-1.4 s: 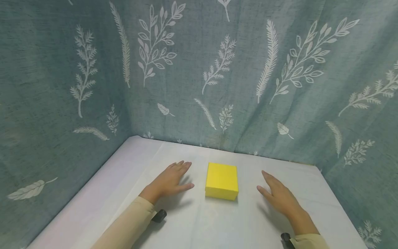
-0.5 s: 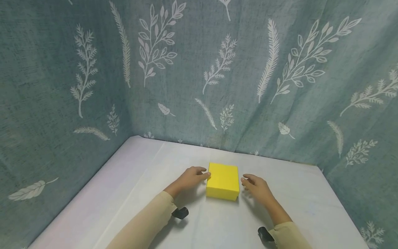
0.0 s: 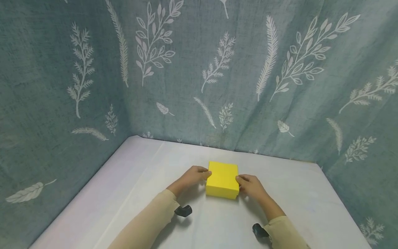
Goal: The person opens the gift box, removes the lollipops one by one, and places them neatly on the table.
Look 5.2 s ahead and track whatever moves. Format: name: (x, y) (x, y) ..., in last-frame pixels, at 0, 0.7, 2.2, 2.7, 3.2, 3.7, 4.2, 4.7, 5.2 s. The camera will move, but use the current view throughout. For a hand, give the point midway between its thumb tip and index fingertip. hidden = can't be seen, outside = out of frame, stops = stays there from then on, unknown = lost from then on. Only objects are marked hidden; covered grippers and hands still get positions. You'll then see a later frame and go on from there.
yellow box lid: (223, 176) (219, 173) (222, 162) (223, 160) (218, 154) (211, 156) (204, 159) (191, 164) (173, 169)
left hand: (205, 171) (202, 168) (204, 156) (203, 152) (196, 149) (190, 149) (183, 156) (169, 161) (151, 166)
right hand: (231, 176) (228, 172) (231, 160) (231, 157) (228, 156) (224, 155) (215, 160) (200, 166) (181, 171)

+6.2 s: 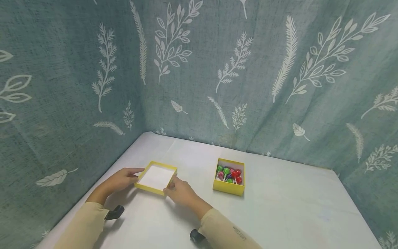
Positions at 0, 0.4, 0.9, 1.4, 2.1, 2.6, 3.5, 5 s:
left hand: (137, 174) (132, 175) (130, 177) (140, 167) (179, 167) (202, 172) (213, 175) (210, 173)
right hand: (162, 184) (158, 187) (156, 189) (164, 186) (198, 184) (224, 178) (227, 176) (216, 168)

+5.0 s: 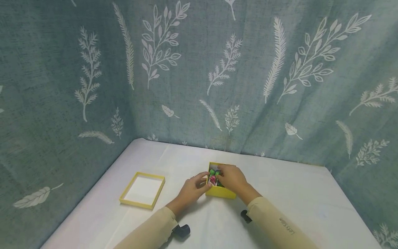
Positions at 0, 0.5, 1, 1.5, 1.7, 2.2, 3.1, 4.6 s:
green lollipop: (217, 174) (217, 174) (217, 173) (228, 168) (234, 167) (250, 174) (256, 176) (252, 177)
right hand: (211, 172) (210, 174) (210, 171) (221, 166) (226, 166) (243, 172) (249, 174) (250, 176)

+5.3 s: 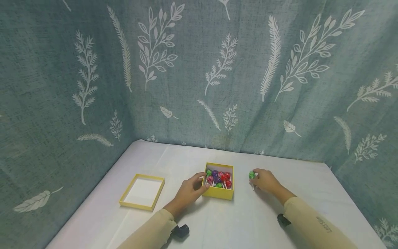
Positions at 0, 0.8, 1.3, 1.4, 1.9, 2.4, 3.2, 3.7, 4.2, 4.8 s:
red lollipop: (227, 176) (227, 176) (227, 176) (227, 176) (227, 176) (225, 175) (225, 174) (227, 170) (237, 166) (253, 169)
right hand: (247, 175) (239, 169) (225, 166) (223, 166) (218, 173) (217, 176) (218, 176) (219, 170) (229, 166) (245, 168)

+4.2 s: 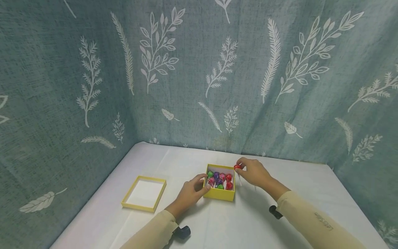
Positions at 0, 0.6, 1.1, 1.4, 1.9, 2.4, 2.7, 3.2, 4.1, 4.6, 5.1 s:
red lollipop: (238, 167) (254, 170) (261, 173) (263, 173) (262, 174) (263, 174) (262, 174) stops
right hand: (230, 167) (246, 170) (253, 170) (255, 172) (255, 175) (255, 175) (255, 174) (257, 172) (245, 170) (227, 174) (222, 176)

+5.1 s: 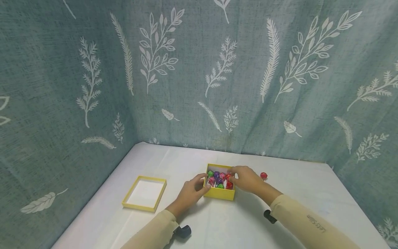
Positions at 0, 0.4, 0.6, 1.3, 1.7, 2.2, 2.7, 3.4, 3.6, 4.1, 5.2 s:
green lollipop: (220, 187) (220, 187) (220, 187) (220, 187) (220, 187) (220, 187) (220, 186) (224, 177) (223, 176) (226, 172) (240, 166)
right hand: (222, 176) (218, 182) (216, 181) (215, 184) (217, 184) (215, 185) (216, 186) (217, 178) (218, 176) (220, 172) (234, 164)

